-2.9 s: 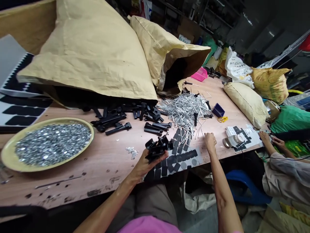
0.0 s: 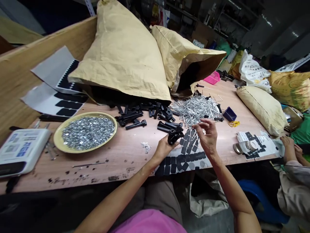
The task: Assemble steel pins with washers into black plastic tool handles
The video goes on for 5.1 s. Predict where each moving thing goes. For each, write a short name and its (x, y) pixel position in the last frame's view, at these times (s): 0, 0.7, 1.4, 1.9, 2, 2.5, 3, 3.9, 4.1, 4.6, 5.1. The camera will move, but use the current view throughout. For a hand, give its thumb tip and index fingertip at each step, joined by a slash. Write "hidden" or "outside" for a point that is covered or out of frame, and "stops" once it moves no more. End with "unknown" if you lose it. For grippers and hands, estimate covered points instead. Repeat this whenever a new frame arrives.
bunch of black plastic handles: (175, 135) (173, 132) (170, 130) (176, 132) (176, 132) (177, 130) (183, 127) (175, 119) (173, 117) (166, 117) (143, 124)
steel pin: hidden (195, 134) (195, 129) (182, 130) (181, 129) hidden hidden hidden hidden hidden hidden
left hand: (179, 143)/(177, 137) (180, 139)/(176, 138) (175, 137)/(173, 135) (179, 140)/(178, 135) (179, 140)/(178, 136) (181, 137)/(178, 134) (187, 134)/(183, 124) (178, 117)/(176, 117) (174, 113)/(177, 114) (172, 126)/(168, 122) (144, 132)/(140, 124)
right hand: (196, 125)/(200, 120) (194, 134)/(194, 138) (195, 130)/(194, 126) (184, 127)/(183, 125) (183, 128)/(182, 127) (181, 131)/(184, 121) (188, 125)/(182, 125) (175, 119)/(175, 116) (173, 118)/(171, 114) (171, 114)/(162, 117) (167, 130)/(166, 130)

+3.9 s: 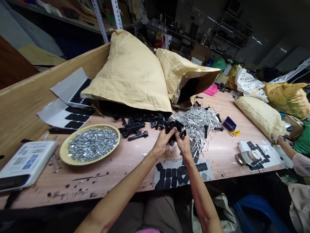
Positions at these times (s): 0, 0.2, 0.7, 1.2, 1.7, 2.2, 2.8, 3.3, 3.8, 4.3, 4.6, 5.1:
bunch of black plastic handles: (175, 129) (173, 127) (166, 128) (143, 135) (139, 130) (135, 140) stops
black plastic handle with steel pin: hidden hidden hidden hidden hidden (124, 177) (131, 175) (139, 175) (141, 174) stops
left hand: (178, 128)/(176, 128) (175, 124)/(177, 125) (172, 137)/(169, 133) (144, 143)/(141, 136) (144, 132)/(146, 132) (148, 183)/(160, 171) (145, 165)/(147, 165) (150, 167)/(154, 165) (154, 168)/(157, 165) (153, 169)/(158, 164) (153, 173)/(159, 168) (154, 171)/(159, 167)
right hand: (175, 129)/(175, 127) (173, 129)/(171, 124) (171, 125)/(163, 128) (167, 141)/(166, 140) (145, 156)/(143, 153) (156, 175)/(163, 182) (154, 157)/(152, 160) (151, 160)/(158, 158) (155, 162)/(161, 160) (158, 164)/(156, 160) (156, 166)/(153, 168) (157, 164)/(155, 170)

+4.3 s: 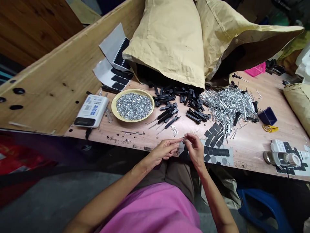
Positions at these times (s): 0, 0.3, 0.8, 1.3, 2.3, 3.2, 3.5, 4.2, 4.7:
black plastic handle with steel pin: (171, 122) (171, 122) (171, 122) (171, 122) (171, 122) (171, 122) (174, 120) (188, 131) (173, 148)
left hand: (183, 143)/(184, 139) (183, 147)/(185, 144) (184, 145)/(185, 143) (184, 146)/(185, 144) (185, 143)/(185, 144) (172, 130)/(171, 129) (169, 125)/(168, 124) (184, 136)/(185, 130) (176, 118)/(179, 123)
right hand: (186, 140)/(184, 136) (185, 142)/(181, 142) (186, 140)/(183, 144) (185, 140)/(183, 144) (185, 138)/(184, 142) (176, 132)/(175, 134) (181, 128)/(179, 130) (202, 117)/(201, 118) (200, 123)/(200, 125)

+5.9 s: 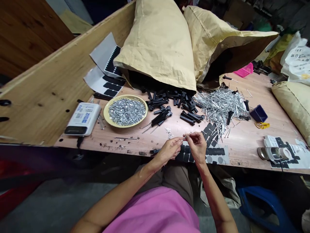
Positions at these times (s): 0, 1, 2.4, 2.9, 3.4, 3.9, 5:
black plastic handle with steel pin: (161, 149) (168, 149) hidden hidden hidden hidden (159, 147)
left hand: (186, 139)/(187, 140) (185, 147)/(186, 149) (185, 145)/(188, 146) (184, 145)/(188, 146) (186, 144)/(187, 146) (185, 144)/(187, 145) (176, 142)/(180, 145)
right hand: (187, 137)/(190, 137) (186, 144)/(185, 145) (186, 142)/(186, 142) (186, 142)/(185, 143) (186, 141)/(185, 142) (186, 140)/(186, 142) (186, 138)/(185, 140)

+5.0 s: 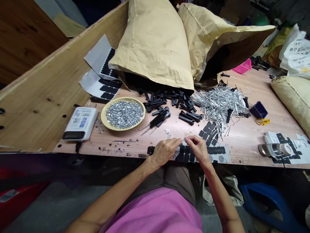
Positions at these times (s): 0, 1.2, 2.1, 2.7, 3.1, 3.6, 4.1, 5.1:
left hand: (175, 143)/(179, 145) (180, 142)/(181, 145) (185, 142)/(180, 146) (186, 140)/(186, 143) (188, 140)/(191, 141) (185, 141)/(189, 142) (186, 140)/(189, 142) (183, 140)/(181, 143)
right hand: (185, 139)/(184, 140) (184, 137)/(183, 140) (184, 140)/(183, 140) (186, 138)/(183, 137) (189, 137)/(186, 135) (188, 138)/(184, 138) (188, 139)/(187, 134) (189, 134)/(183, 138)

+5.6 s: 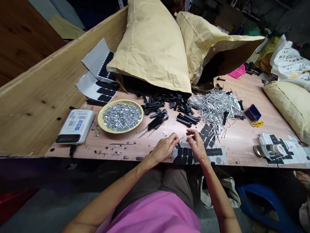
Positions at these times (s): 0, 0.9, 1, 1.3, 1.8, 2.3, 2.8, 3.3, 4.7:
black plastic handle with steel pin: hidden (165, 170) (165, 170) (163, 171) (161, 172) (156, 189) (178, 136) stops
black plastic handle with steel pin: hidden hidden hidden (162, 122) (157, 123) (149, 148) (149, 149) (156, 163) (156, 153)
left hand: (178, 140)/(178, 143) (153, 130)/(154, 131) (153, 129)/(154, 131) (156, 127)/(157, 128) (148, 120)/(148, 121) (151, 125)/(154, 123) (155, 126)/(156, 125) (179, 144)/(178, 145) (185, 145)/(189, 144)
right hand: (188, 135)/(186, 132) (168, 133)/(166, 135) (169, 132)/(167, 134) (183, 134)/(181, 135) (170, 176)/(163, 169) (166, 188)/(160, 186) (182, 137)/(177, 133) (188, 137)/(186, 137) (190, 140)/(185, 136)

